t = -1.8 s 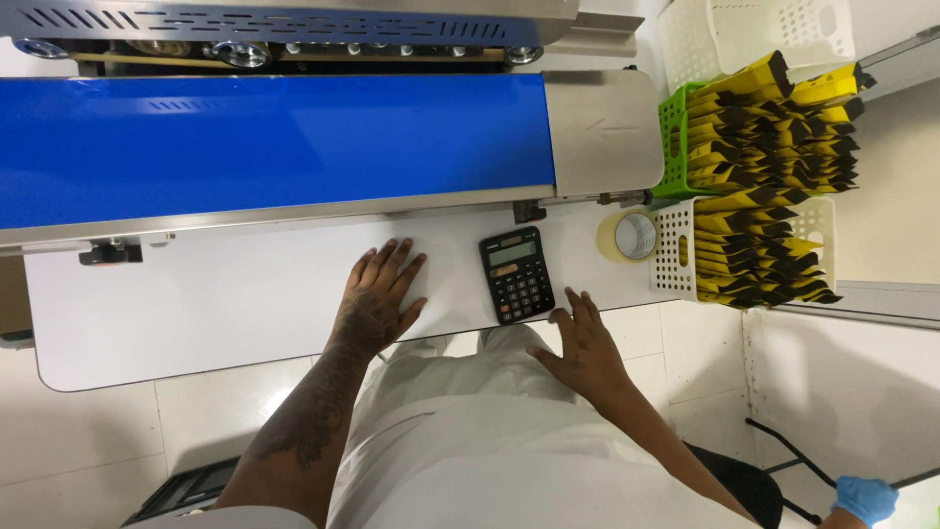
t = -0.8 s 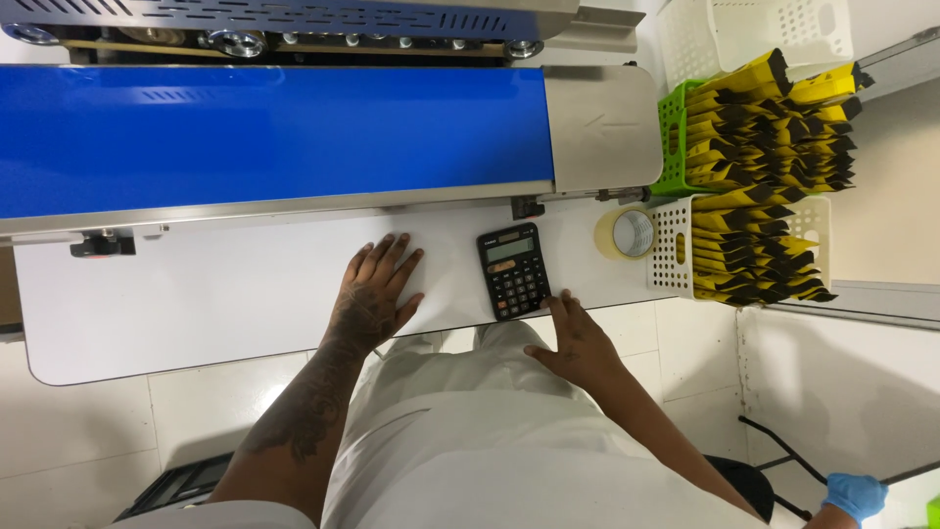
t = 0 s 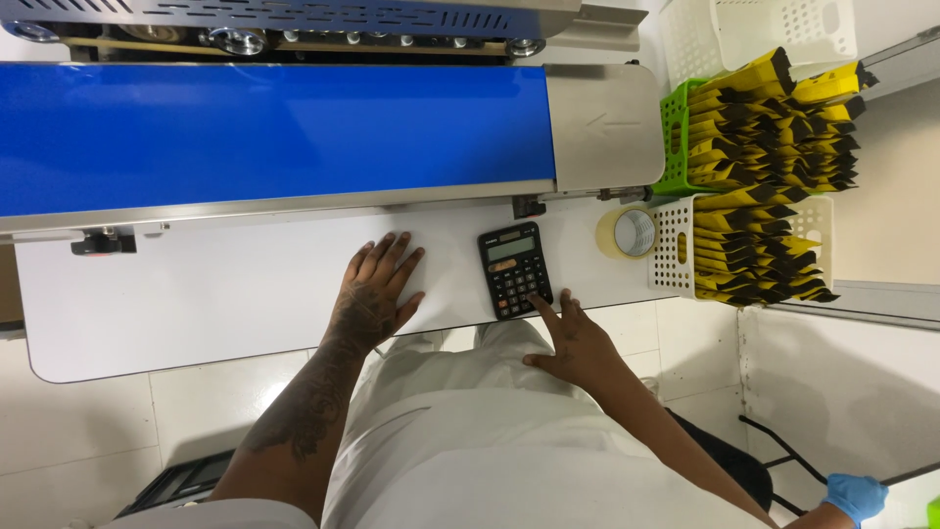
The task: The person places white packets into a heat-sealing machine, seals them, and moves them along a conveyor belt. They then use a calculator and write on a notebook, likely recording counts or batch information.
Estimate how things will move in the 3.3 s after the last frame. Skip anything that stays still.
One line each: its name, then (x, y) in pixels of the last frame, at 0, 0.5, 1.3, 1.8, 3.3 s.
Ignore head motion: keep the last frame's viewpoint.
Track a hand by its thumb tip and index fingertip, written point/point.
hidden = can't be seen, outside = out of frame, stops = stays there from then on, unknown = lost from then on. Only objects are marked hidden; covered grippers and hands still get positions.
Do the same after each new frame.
black calculator: (515, 270) (515, 270) (515, 270) (515, 270) (659, 210)
right hand: (526, 363)/(535, 298) (531, 365)/(546, 328) (510, 350)/(513, 310) (510, 347)/(511, 305) (657, 242)/(656, 180)

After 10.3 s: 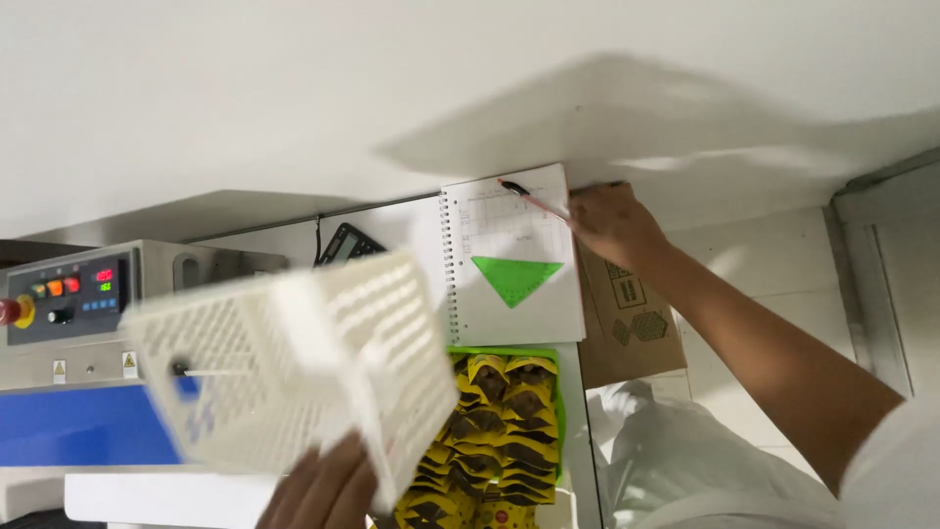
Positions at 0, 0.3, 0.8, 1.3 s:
empty white plastic basket: (294, 375) (450, 233) (436, 209) (436, 209)
pen with black tip: (538, 203) (553, 224) hidden hidden
left hand: (375, 503)/(370, 464) (460, 315)/(479, 308) (464, 449)/(463, 436) outside
right hand: (576, 214)/(592, 234) (669, 335)/(666, 328) (686, 359)/(689, 356) (489, 381)/(507, 382)

